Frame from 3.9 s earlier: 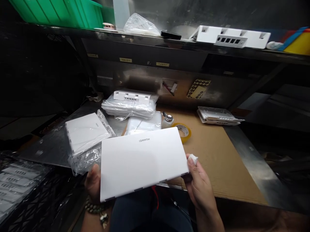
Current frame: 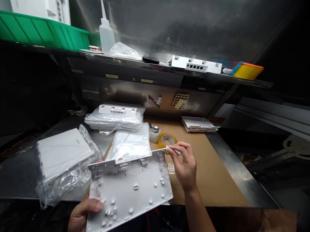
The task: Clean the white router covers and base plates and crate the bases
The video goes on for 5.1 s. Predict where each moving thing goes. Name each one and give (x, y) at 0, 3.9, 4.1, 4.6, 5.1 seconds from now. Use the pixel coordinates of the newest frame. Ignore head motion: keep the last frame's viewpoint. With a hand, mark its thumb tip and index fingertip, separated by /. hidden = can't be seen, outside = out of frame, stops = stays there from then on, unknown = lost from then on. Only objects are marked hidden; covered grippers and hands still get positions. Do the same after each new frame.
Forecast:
white router cover: (131, 188) (114, 228) (156, 199) (188, 181) (183, 179)
small white wiping cloth: (172, 150) (168, 144) (168, 144) hidden hidden
clear plastic bag: (130, 143) (130, 143) (130, 143) (136, 150) (132, 152)
left hand: (104, 210)/(105, 169) (93, 228)/(103, 209) (124, 170)/(125, 172) (128, 164)/(127, 159) (127, 158)/(125, 154)
right hand: (173, 150)/(170, 147) (160, 223)/(142, 209) (194, 188)/(182, 186) (218, 185)/(207, 179) (205, 182)/(197, 176)

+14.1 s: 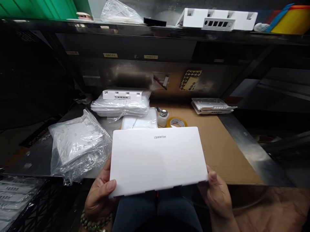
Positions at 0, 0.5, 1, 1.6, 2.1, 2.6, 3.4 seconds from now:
white router cover: (158, 160) (159, 162) (159, 162) (159, 162) (159, 165) (157, 170) (156, 172)
left hand: (116, 173)/(118, 151) (113, 180)/(117, 152) (115, 177)/(118, 151) (131, 151)/(116, 136) (139, 152)/(115, 143) (120, 149)/(122, 146) (121, 150)/(121, 147)
right hand: (209, 171)/(195, 160) (210, 174)/(196, 163) (209, 173)/(195, 163) (201, 175)/(192, 163) (199, 179)/(192, 168) (202, 172)/(192, 164) (203, 175)/(193, 164)

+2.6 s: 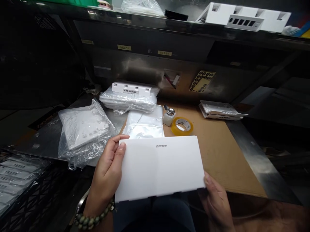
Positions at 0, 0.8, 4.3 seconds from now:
white router cover: (160, 167) (159, 168) (156, 151)
right hand: (205, 175)/(195, 166) (206, 178)/(196, 166) (211, 161)/(210, 152)

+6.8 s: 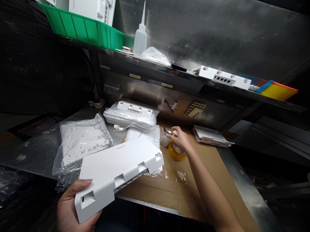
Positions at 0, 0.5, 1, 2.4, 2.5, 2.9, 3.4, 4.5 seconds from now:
white router cover: hidden hidden (124, 173) (136, 173) (140, 172) (134, 172) (134, 180) (160, 177)
small white wiping cloth: (174, 133) (173, 132) (172, 158) (153, 189) (155, 197) (211, 176) (192, 173) (201, 167)
right hand: (169, 134)/(172, 130) (171, 132)/(171, 131) (171, 161)/(171, 153) (152, 189)/(150, 184) (152, 195)/(151, 191) (216, 177)/(215, 173) (196, 171)/(190, 170) (207, 166)/(200, 165)

